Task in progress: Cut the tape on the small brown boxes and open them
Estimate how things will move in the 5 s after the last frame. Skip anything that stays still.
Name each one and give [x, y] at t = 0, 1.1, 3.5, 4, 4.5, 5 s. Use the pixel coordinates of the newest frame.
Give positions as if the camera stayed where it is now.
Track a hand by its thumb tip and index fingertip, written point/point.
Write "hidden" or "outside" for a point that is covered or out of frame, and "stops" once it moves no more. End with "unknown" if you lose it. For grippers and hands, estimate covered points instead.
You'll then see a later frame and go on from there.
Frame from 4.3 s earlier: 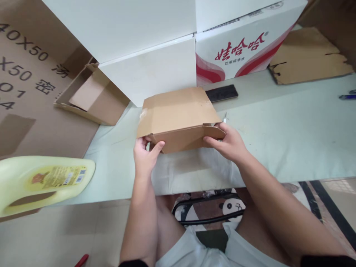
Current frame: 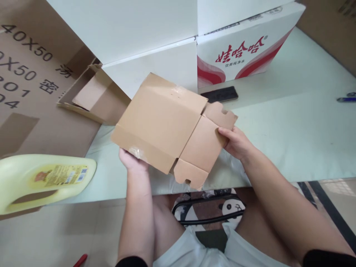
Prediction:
small brown cardboard box with notched flaps: [172, 128] [169, 122] hidden [301, 52] stops
left hand: [118, 136]/[131, 129] [132, 135]/[133, 133] [174, 142]/[176, 141] [174, 145]/[176, 142] [175, 147]/[176, 146] [173, 143]/[174, 144]
right hand: [217, 127]/[211, 124] [203, 140]/[200, 149] unknown

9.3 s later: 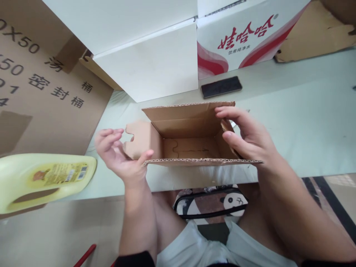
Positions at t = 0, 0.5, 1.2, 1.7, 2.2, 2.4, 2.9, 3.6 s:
small brown taped cardboard box: [192, 136] [192, 137] [193, 135] [198, 134] [200, 135] [199, 136] [198, 139] [196, 141]
left hand: [156, 154]/[123, 138] [154, 164]/[142, 138] [166, 157]/[169, 138] [170, 155]/[176, 146] [173, 149]/[175, 145] [173, 147]/[173, 140] [170, 142]/[162, 125] [170, 143]/[171, 133]
right hand: [221, 133]/[215, 119] [223, 127]/[211, 120] [223, 127]/[227, 109] [223, 131]/[228, 122] [216, 139]/[226, 99] [220, 133]/[222, 105] [220, 143]/[220, 133] [214, 150]/[208, 141]

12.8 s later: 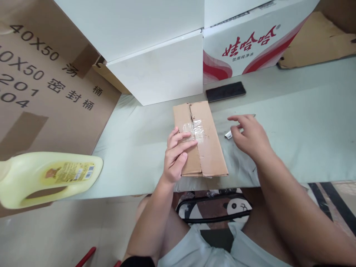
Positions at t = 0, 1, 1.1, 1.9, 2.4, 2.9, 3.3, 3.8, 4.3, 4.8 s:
white utility knife: [236, 130] [247, 107] [258, 110] [227, 145] [223, 145] [227, 148] [226, 148] [230, 150] [233, 154] [234, 156]
left hand: [185, 154]/[197, 142] [187, 154]/[198, 144] [188, 154]/[200, 143] [201, 159]/[210, 144] [202, 159]/[208, 145] [201, 160]/[207, 145] [201, 160]/[208, 145] [202, 160]/[207, 145] [202, 160]/[205, 147] [202, 161]/[198, 153]
right hand: [230, 128]/[226, 121] [233, 124]/[245, 111] [239, 121]/[254, 111] [212, 141]/[208, 134] [210, 142]/[206, 137] [212, 142]/[209, 139] [211, 143]/[207, 140] [214, 143]/[210, 143] [217, 147]/[213, 148] [220, 149]/[215, 151]

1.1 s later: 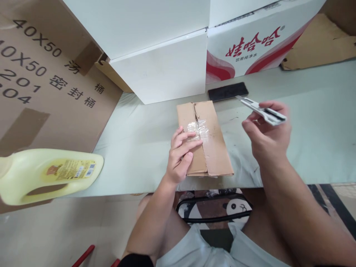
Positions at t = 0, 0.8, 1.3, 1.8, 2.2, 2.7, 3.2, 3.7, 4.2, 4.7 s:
white utility knife: [263, 111] [232, 145] [228, 144] [231, 147] [230, 147] [235, 150] [237, 154] [238, 156] [237, 167] [243, 173]
left hand: [192, 153]/[203, 143] [205, 158]/[213, 143] [205, 158]/[211, 145] [205, 159]/[210, 144] [205, 159]/[211, 145] [205, 159]/[210, 145] [205, 159]/[209, 146] [205, 160]/[202, 152] stops
right hand: [243, 121]/[258, 111] [217, 140]/[212, 133] [214, 141]/[209, 136] [216, 141]/[212, 138] [215, 142]/[211, 139] [218, 143]/[214, 143] [222, 146]/[217, 147] [224, 148]/[219, 150] [223, 154]/[222, 163] [227, 159]/[226, 168]

